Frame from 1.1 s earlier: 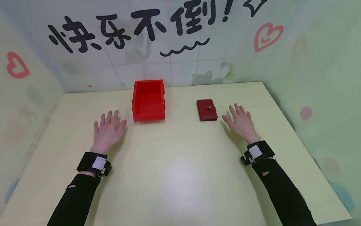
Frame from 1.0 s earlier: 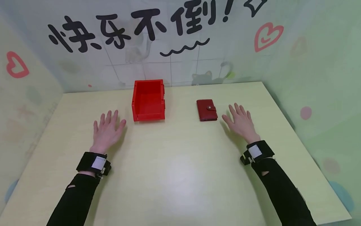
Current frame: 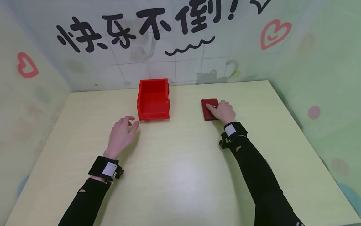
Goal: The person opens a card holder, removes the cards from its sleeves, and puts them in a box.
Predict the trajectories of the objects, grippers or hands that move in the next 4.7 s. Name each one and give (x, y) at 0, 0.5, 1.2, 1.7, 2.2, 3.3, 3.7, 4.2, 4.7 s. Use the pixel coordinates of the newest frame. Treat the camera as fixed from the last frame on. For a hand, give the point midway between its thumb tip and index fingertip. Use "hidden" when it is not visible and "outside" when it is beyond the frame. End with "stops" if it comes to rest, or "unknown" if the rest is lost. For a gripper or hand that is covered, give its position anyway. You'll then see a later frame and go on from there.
dark red card holder: (211, 109) (211, 112) (203, 123) (196, 131) (189, 135) stops
left hand: (136, 121) (137, 121) (155, 127) (168, 127) (176, 130) (181, 131) stops
right hand: (210, 107) (210, 110) (203, 121) (195, 128) (189, 133) (187, 137) (188, 136) (189, 136) (193, 134)

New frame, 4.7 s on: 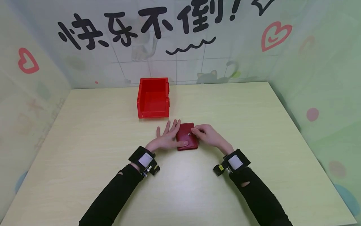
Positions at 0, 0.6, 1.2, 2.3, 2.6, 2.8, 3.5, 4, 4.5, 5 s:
dark red card holder: (187, 136) (187, 136) (187, 136) (187, 137) (187, 137) (186, 137) (185, 137) (183, 137) (179, 137) (177, 137)
left hand: (181, 131) (181, 130) (181, 130) (193, 130) (191, 129) (189, 127) (181, 123) (173, 122) (166, 126) (162, 129)
right hand: (192, 134) (203, 132) (206, 135) (205, 134) (205, 134) (205, 134) (198, 132) (192, 130) stops

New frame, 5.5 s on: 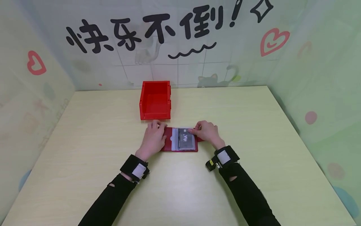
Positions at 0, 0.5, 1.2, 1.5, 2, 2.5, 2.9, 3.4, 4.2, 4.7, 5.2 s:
black VIP card: (186, 139) (186, 139) (186, 139) (186, 139) (187, 139) (184, 139) (180, 139) (177, 138) (173, 138) (163, 120) (157, 107)
left hand: (165, 131) (176, 129) (177, 130) (177, 130) (178, 130) (176, 131) (175, 131) (173, 132) (169, 130) (159, 114) (153, 101)

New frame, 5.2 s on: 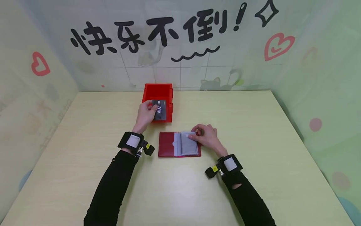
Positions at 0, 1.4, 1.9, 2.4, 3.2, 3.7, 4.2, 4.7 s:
left hand: (154, 104) (160, 107) (159, 108) (161, 106) (181, 135) (181, 138) (176, 134) (173, 132)
right hand: (188, 133) (189, 133) (189, 133) (188, 133) (188, 133) (188, 135) (185, 134) (180, 134)

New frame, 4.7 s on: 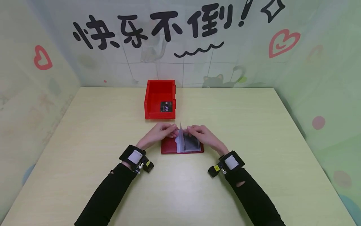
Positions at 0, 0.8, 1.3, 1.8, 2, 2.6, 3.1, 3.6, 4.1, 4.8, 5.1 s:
plain black chip card: (191, 141) (191, 141) (191, 141) (192, 140) (192, 139) (192, 140) (191, 140) (188, 140) (185, 139) (179, 138) (174, 135)
left hand: (176, 129) (171, 132) (172, 130) (181, 131) (181, 131) (181, 135) (181, 134) (180, 137) (179, 137) (175, 132) (170, 127)
right hand: (183, 130) (189, 132) stops

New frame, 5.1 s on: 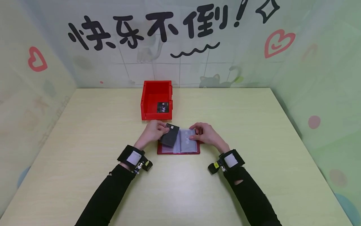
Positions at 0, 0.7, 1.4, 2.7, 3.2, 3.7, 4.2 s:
plain black chip card: (170, 135) (162, 114) (161, 105) (164, 105) stops
left hand: (167, 128) (158, 110) (154, 100) (159, 103) (161, 106) (161, 108) (166, 109)

